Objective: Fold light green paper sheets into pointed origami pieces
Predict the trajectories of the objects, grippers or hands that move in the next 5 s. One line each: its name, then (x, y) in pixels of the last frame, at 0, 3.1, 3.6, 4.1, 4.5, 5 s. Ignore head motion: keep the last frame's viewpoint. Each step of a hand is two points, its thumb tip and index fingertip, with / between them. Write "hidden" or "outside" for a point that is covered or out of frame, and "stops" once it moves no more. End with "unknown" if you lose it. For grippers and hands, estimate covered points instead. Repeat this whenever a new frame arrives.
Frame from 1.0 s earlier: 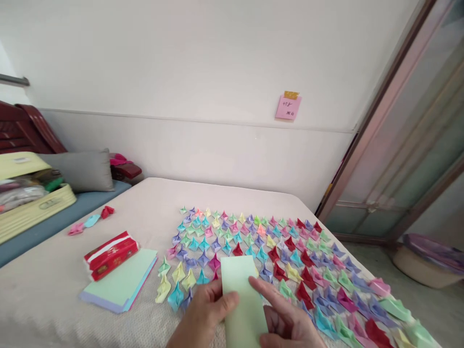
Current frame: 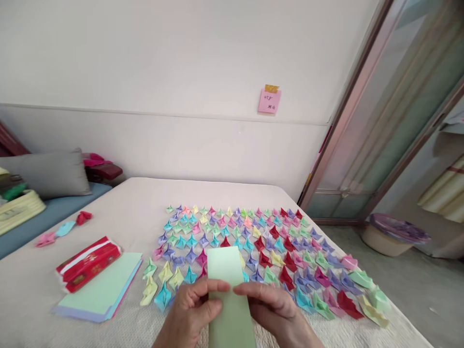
light green paper sheet: (229, 298) (238, 310) (240, 313) (241, 315) (242, 327) (245, 323)
right hand: (244, 302)/(238, 291) (246, 289)/(244, 294) (247, 287)/(251, 305) (248, 290)/(256, 311) (255, 324)/(254, 313) (256, 317)/(240, 297)

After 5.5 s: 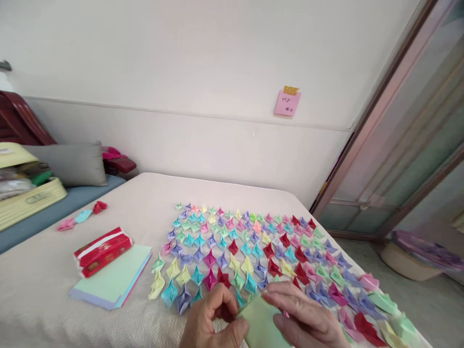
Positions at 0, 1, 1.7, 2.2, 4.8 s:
light green paper sheet: (262, 324) (253, 315) (258, 307) (260, 304) (262, 320)
left hand: (243, 321)/(232, 318) (247, 308)/(243, 315) (254, 315)/(259, 332) unknown
right hand: (276, 314)/(267, 299) (267, 305)/(262, 287) (268, 297)/(267, 281) (274, 292)/(271, 268) (270, 304)/(268, 298)

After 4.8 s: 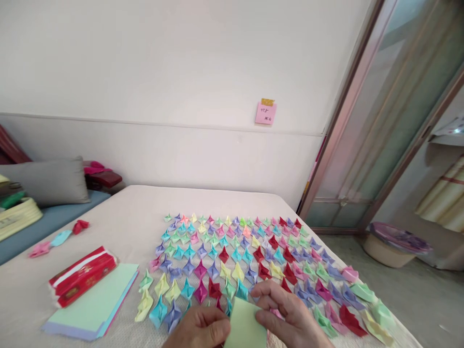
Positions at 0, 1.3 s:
light green paper sheet: (246, 325) (236, 309)
right hand: (253, 307)/(252, 302) (256, 330)/(241, 316)

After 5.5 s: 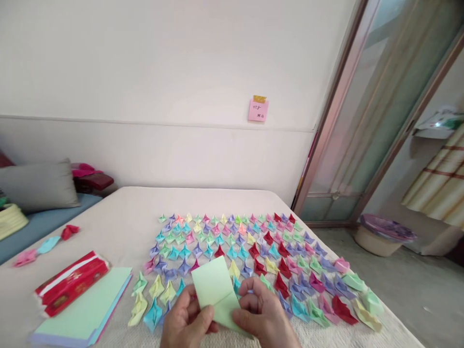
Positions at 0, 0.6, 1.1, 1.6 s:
left hand: (219, 299)/(211, 286) (219, 307)/(218, 298) (205, 288)/(211, 320) (220, 308)/(221, 313)
right hand: (231, 311)/(242, 298) (228, 317)/(221, 309) unknown

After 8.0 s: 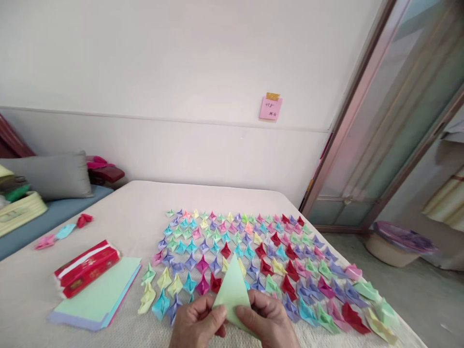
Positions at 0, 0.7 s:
right hand: (236, 307)/(233, 313) (231, 316)/(233, 300)

